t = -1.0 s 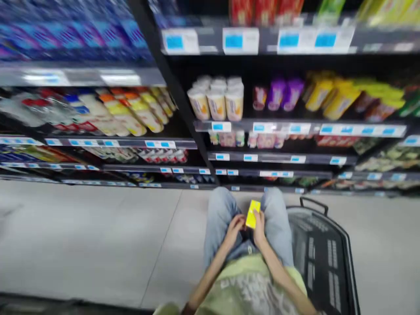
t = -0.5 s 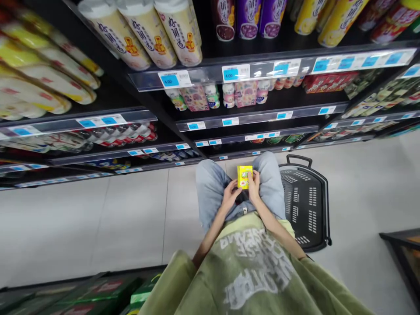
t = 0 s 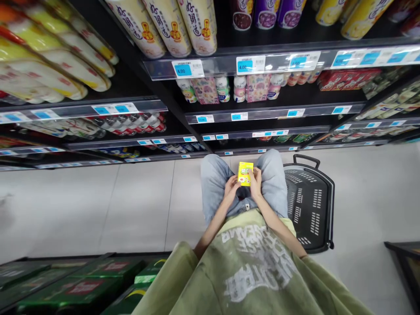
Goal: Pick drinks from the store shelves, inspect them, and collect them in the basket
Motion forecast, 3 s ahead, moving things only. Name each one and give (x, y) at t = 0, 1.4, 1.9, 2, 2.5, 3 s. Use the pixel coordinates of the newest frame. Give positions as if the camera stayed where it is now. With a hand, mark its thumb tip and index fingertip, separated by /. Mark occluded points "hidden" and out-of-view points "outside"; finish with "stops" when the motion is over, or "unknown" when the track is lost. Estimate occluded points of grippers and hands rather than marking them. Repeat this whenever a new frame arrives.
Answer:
yellow drink carton: (245, 173) (232, 172) (245, 177) (245, 177) (240, 175) (254, 174)
left hand: (241, 181)/(239, 176) (228, 176)/(235, 174) (247, 185)/(238, 175) (246, 186)/(238, 175) (245, 184)/(239, 175) (249, 183)/(242, 173)
right hand: (249, 170)/(252, 169) (248, 170)/(245, 174) (246, 171)/(248, 168) (246, 171)/(248, 169) (239, 179)/(241, 169) (256, 173)/(259, 165)

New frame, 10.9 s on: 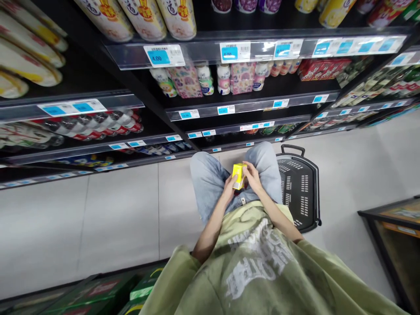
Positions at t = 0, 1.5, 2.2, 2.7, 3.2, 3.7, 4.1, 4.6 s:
yellow drink carton: (238, 176) (245, 172) (246, 172) (245, 171) (239, 173) (236, 174) (245, 177) (288, 177)
left hand: (236, 174)/(240, 172) (249, 185)/(245, 173) (246, 183)/(245, 173) (249, 184)/(244, 172) (238, 176)/(237, 171) (230, 172)/(235, 171) (245, 187)/(236, 172) (252, 185)/(246, 175)
right hand: (241, 168)/(242, 163) (255, 158)/(240, 166) (253, 158)/(241, 164) (252, 159)/(244, 165) (247, 164)/(247, 166) (246, 163)/(245, 166) (245, 178)/(248, 171) (293, 182)/(295, 176)

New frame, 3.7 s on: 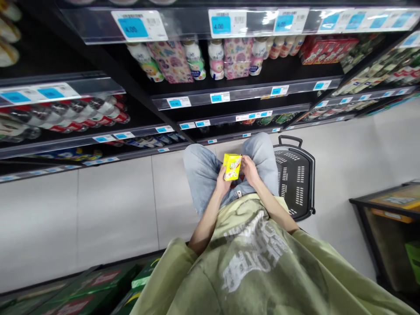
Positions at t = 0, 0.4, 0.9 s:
yellow drink carton: (232, 167) (241, 171) (284, 170)
left hand: (225, 166)/(231, 164) (241, 180)/(231, 165) (248, 178)/(242, 168)
right hand: (241, 156)/(241, 159) (240, 172)/(244, 164) (289, 174)/(292, 168)

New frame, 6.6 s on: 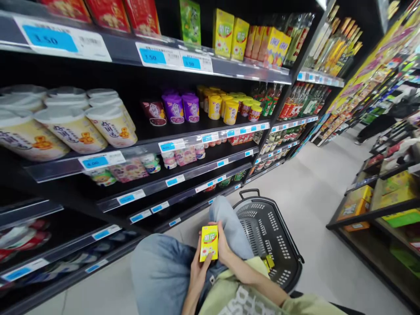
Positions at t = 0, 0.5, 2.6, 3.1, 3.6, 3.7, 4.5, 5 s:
yellow drink carton: (209, 242) (208, 242) (220, 243) (220, 243) (212, 240) (210, 242) (210, 244) (211, 245)
left hand: (209, 251)/(203, 236) (216, 253)/(201, 236) (212, 246)/(223, 244) (213, 246)/(225, 244) (217, 250)/(208, 240) (217, 252)/(201, 243) (210, 258)/(204, 250) (209, 257)/(203, 251)
right hand: (219, 221)/(208, 228) (218, 219)/(209, 225) (226, 222)/(221, 218) (225, 220)/(221, 219) (217, 223)/(212, 222) (217, 222)/(208, 224) (214, 229)/(207, 227) (210, 250)/(210, 239)

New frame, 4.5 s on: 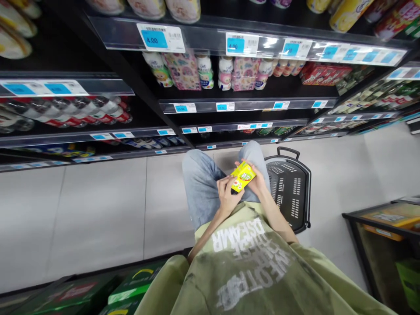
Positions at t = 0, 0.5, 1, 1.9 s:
yellow drink carton: (242, 176) (244, 178) (265, 184) (288, 197)
left hand: (238, 185)/(236, 178) (238, 185)/(236, 179) (245, 190)/(246, 180) (193, 181)/(190, 180)
right hand: (250, 166)/(242, 161) (243, 181)/(243, 172) (268, 190)/(270, 176) (287, 200)/(287, 195)

